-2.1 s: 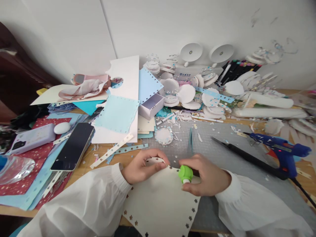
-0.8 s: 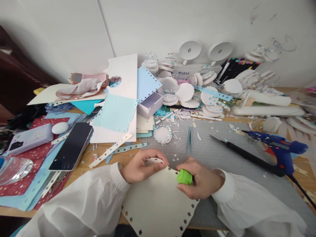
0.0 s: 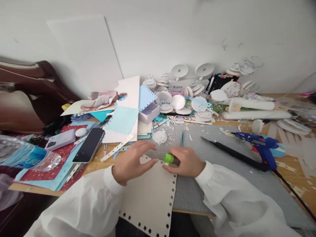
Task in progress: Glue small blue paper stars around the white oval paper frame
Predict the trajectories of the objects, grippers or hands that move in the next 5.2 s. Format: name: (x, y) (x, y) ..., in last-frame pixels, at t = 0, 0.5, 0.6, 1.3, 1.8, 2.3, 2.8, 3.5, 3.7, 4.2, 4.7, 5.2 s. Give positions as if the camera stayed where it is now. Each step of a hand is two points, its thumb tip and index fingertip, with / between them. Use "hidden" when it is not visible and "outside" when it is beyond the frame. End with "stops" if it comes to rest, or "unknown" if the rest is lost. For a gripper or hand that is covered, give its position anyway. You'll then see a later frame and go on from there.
cream paper sheet with star-punched edges: (148, 196) (153, 200) (153, 199) (154, 186) (151, 190) (150, 189) (150, 194) (147, 197) (147, 199) (147, 200) (150, 192) (153, 184)
green craft punch: (168, 159) (173, 145) (174, 143) (170, 151) (166, 156) (168, 160) (171, 170) (171, 175) (169, 177) (168, 178) (169, 165) (172, 147)
left hand: (158, 161)/(158, 151) (159, 170)/(158, 164) (159, 166)/(157, 165) (160, 159)/(161, 158) (160, 161)/(161, 162) (158, 159)/(161, 162) (161, 166)/(163, 170) (165, 179)/(165, 171) (169, 195)/(163, 170) (168, 196)/(161, 174) (166, 176)/(162, 166) (160, 158)/(162, 159)
right hand: (164, 166)/(174, 161) (169, 148)/(167, 146) (170, 147)/(168, 143) (169, 155)/(166, 146) (167, 163)/(159, 152) (166, 168)/(166, 161) (167, 181)/(175, 173) (168, 183)/(176, 180) (164, 185)/(174, 180) (162, 186)/(173, 181) (166, 171)/(170, 166) (170, 152)/(170, 145)

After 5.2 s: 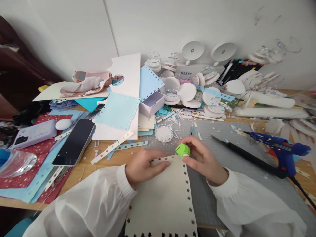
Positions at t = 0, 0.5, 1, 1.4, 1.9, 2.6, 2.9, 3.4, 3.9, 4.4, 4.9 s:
cream paper sheet with star-punched edges: (160, 197) (159, 201) (158, 201) (158, 201) (156, 207) (155, 210) (155, 210) (156, 211) (152, 210) (153, 221) (161, 208)
green craft punch: (183, 151) (179, 155) (178, 159) (180, 161) (183, 172) (183, 176) (184, 176) (185, 179) (182, 179) (180, 182) (182, 165)
left hand: (168, 163)/(169, 163) (167, 162)/(164, 168) (168, 161)/(166, 167) (168, 163)/(167, 169) (171, 174)/(168, 182) (172, 177)/(170, 184) (174, 177)/(170, 184) (173, 179)/(170, 186) (177, 198)/(173, 179) (190, 213)/(169, 180) (185, 187)/(170, 167)
right hand: (181, 158)/(181, 147) (179, 162)/(173, 149) (178, 168)/(174, 155) (179, 171)/(176, 157) (180, 183)/(184, 174) (181, 190)/(189, 181) (181, 191)/(188, 182) (182, 195)/(193, 184) (178, 192)/(188, 184) (177, 197)/(184, 189) (177, 173)/(184, 169)

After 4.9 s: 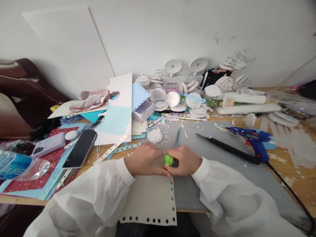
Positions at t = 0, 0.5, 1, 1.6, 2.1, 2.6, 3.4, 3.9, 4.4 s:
cream paper sheet with star-punched edges: (150, 194) (146, 196) (157, 195) (165, 194) (163, 191) (157, 203) (114, 127) (107, 114) (107, 114)
green craft punch: (169, 160) (164, 161) (163, 160) (161, 163) (163, 149) (176, 132) (170, 132) stops
left hand: (170, 177)/(158, 163) (157, 167)/(153, 167) (162, 171)/(160, 160) (162, 168)/(163, 160) (152, 158)/(157, 158) (143, 176)/(146, 177) (96, 131)/(90, 132) (114, 131)/(95, 116) (160, 139)/(159, 126)
right hand: (164, 167)/(171, 164) (163, 169)/(162, 160) (162, 166)/(164, 159) (160, 168)/(162, 162) (163, 155)/(163, 146) (175, 135)/(178, 129) (190, 163)/(182, 159) (179, 142)/(174, 143) (174, 142)/(171, 136)

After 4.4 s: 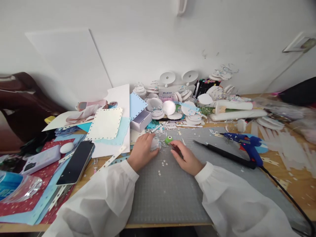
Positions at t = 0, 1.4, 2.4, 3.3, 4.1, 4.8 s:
teal tweezers: (177, 150) (178, 142) (177, 162) (159, 160) (178, 176) (175, 176)
white oval paper frame with blue stars: (155, 144) (145, 187) (154, 187) stops
left hand: (159, 148)/(157, 135) (151, 205)/(153, 169) (159, 159)/(160, 160) (151, 159)/(158, 160) (139, 154)/(135, 161) (149, 153)/(152, 155)
right hand: (173, 150)/(169, 144) (179, 143)/(176, 138) (174, 169)/(169, 161) (171, 175)/(162, 173) (173, 177)/(172, 175) (169, 176)/(170, 178)

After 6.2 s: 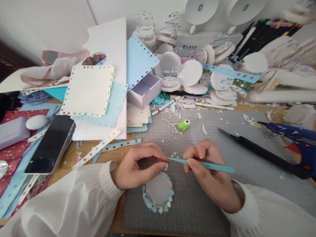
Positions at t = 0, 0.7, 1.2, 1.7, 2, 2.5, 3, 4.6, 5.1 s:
teal tweezers: (202, 165) (192, 187) (203, 180) (190, 189) (201, 181) (200, 164) (201, 170) (138, 169) (137, 171)
blue hot glue gun: (299, 139) (299, 139) (299, 139) (299, 139) (299, 139) (299, 139) (299, 139) (299, 139) (311, 138)
small cream paper star: (166, 167) (165, 168) (165, 168) (165, 168) (166, 165) (166, 161) (165, 162) (149, 135) (151, 137)
left hand: (166, 164)/(169, 164) (154, 148)/(162, 152) (157, 152)/(164, 153) (156, 150)/(165, 153) (157, 152)/(165, 154) (166, 162)/(167, 165) (166, 163)/(166, 166) (149, 142)/(143, 160) (149, 144)/(144, 162)
right hand: (191, 158)/(201, 160) (176, 180)/(181, 186) (184, 174)/(194, 178) (176, 177)/(182, 187) (183, 171)/(194, 175) (191, 158)/(200, 160) (191, 162)/(202, 163) unknown

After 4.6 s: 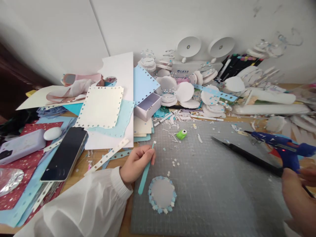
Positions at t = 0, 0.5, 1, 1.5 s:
teal tweezers: (146, 172) (145, 174) (148, 178) (150, 180)
blue hot glue gun: (284, 147) (290, 144) (235, 145) (197, 149)
small cream paper star: (155, 142) (156, 144) (161, 150) (164, 155)
left hand: (155, 148)/(150, 165) (155, 149)/(150, 166) (161, 156)/(154, 174) (164, 162)/(153, 176)

